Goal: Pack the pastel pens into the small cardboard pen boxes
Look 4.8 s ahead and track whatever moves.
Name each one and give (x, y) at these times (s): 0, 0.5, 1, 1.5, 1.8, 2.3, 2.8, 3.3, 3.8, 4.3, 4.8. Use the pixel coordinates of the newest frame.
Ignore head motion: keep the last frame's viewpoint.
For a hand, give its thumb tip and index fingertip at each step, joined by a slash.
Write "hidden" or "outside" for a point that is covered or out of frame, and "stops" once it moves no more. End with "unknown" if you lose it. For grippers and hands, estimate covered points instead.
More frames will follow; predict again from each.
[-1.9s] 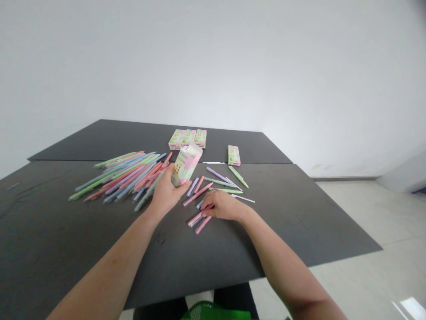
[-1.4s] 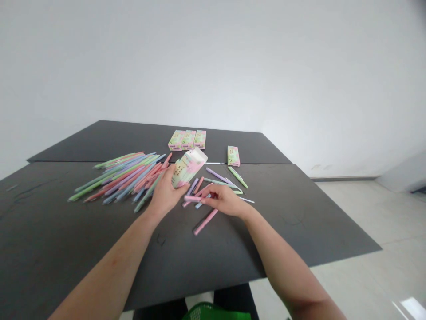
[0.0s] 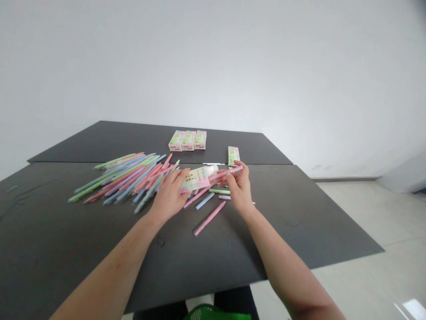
pink pen: (223, 173) (214, 175) (214, 178) hidden hidden hidden hidden hidden hidden hidden hidden
pink pen: (210, 218) (210, 218) (210, 218) (210, 218) (210, 218) (206, 224) (211, 204) (229, 172) (224, 171) (215, 175) (213, 178)
right hand: (227, 172)/(234, 164) (221, 174)/(222, 174) (220, 176)/(223, 174) (215, 181)/(213, 180) (219, 181)/(216, 182) (199, 238)/(195, 234) (206, 207)/(204, 204) (250, 164)/(249, 163) (240, 167)/(242, 163) (226, 173)/(226, 168) (218, 178)/(214, 174)

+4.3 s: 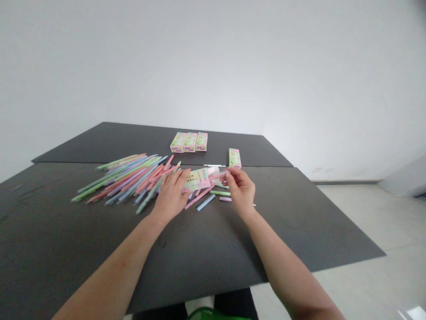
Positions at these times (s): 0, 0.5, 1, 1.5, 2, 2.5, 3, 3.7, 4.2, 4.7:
pink pen: (200, 197) (200, 197) (200, 197) (200, 197) (199, 197) (199, 202) (216, 184) (225, 170) (214, 173) (212, 178)
left hand: (187, 190)/(190, 171) (188, 190)/(192, 172) (188, 190)/(191, 171) (187, 188)/(187, 169) (185, 185)/(182, 166) (184, 186)/(182, 167) (185, 187)/(182, 167) (185, 188)/(187, 169) stops
right hand: (227, 175)/(227, 170) (219, 179)/(214, 176) (217, 182)/(212, 180) (221, 187)/(216, 186) (189, 209)/(187, 207) (187, 217)/(187, 213) (216, 187)/(212, 181) (240, 169)/(244, 163) (229, 173)/(229, 167) (223, 178)/(218, 172)

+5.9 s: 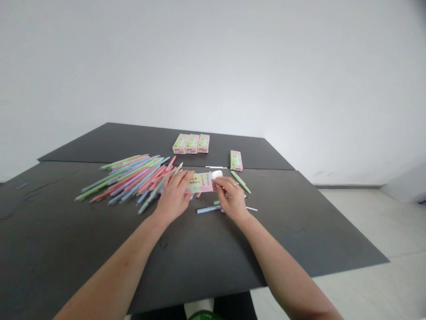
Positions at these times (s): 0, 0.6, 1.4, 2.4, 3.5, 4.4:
pink and green cardboard pen box: (201, 182) (200, 182) (138, 186) (148, 195) (149, 195) (150, 198)
pink pen: hidden hidden (167, 192) (168, 194) (173, 184) (163, 192)
left hand: (189, 190)/(194, 172) (188, 192)/(194, 172) (126, 202)/(122, 180) (132, 210)/(133, 187) (134, 209)/(134, 187) (134, 208)/(138, 188)
right hand: (220, 187)/(213, 182) (215, 188)/(209, 183) (204, 177)/(197, 173) (167, 204)/(161, 202) (199, 176)/(198, 172) (177, 191)/(173, 189)

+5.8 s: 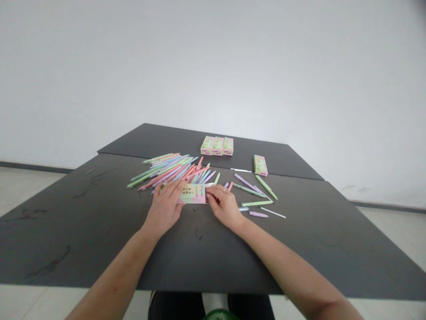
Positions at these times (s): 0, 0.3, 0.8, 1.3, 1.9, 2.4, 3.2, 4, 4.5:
pink pen: hidden hidden hidden (195, 173) (195, 173) (205, 170) (240, 182) (234, 188) (233, 187)
left hand: (181, 199)/(188, 183) (180, 201)/(187, 183) (177, 201)/(182, 181) (176, 200)/(180, 180) (176, 200)/(179, 181) (178, 200)/(180, 181) (182, 199)/(185, 181) (185, 201)/(190, 183) (187, 201)/(192, 184)
right hand: (210, 196)/(202, 193) (212, 194)/(204, 191) (215, 176)/(210, 174) (201, 175)/(195, 173) (200, 176)/(197, 174) (207, 172)/(205, 171) (241, 178)/(243, 173) (241, 186)/(250, 178) (239, 186)/(249, 183)

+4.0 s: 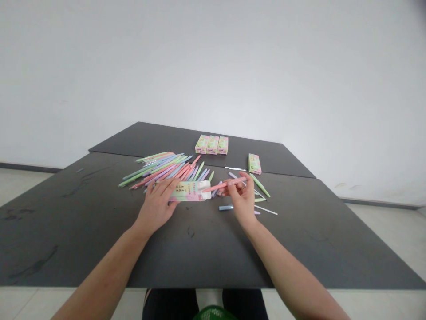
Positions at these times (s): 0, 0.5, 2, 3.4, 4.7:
pink pen: (224, 185) (223, 184) (209, 187) (211, 193) hidden
left hand: (175, 199)/(180, 180) (177, 198)/(183, 181) (178, 200)/(185, 183) (178, 201)/(188, 185) (180, 201)/(189, 185)
right hand: (229, 182)/(239, 175) (228, 183)/(238, 180) (219, 189)/(222, 187) (214, 190)/(217, 190) (212, 199)/(204, 193)

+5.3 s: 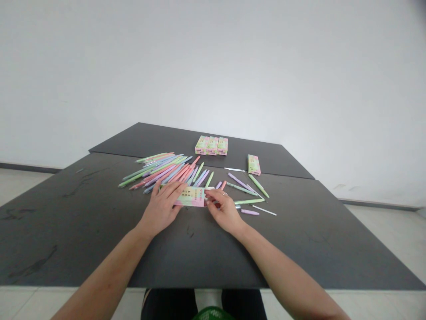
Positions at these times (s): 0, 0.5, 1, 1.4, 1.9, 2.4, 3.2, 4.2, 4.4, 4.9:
pink and green cardboard pen box: (191, 196) (194, 194) (205, 185) (211, 185) (211, 187) stops
left hand: (179, 202)/(188, 186) (181, 200)/(190, 183) (194, 194)/(199, 177) (201, 193)/(206, 177) (200, 195)/(206, 179) stops
right hand: (210, 203)/(202, 194) (219, 205)/(211, 193) (226, 194)/(219, 193) (230, 195)/(224, 192) (229, 199)/(223, 194) (228, 202)/(223, 193) (230, 198)/(229, 191) (228, 197)/(225, 186) stops

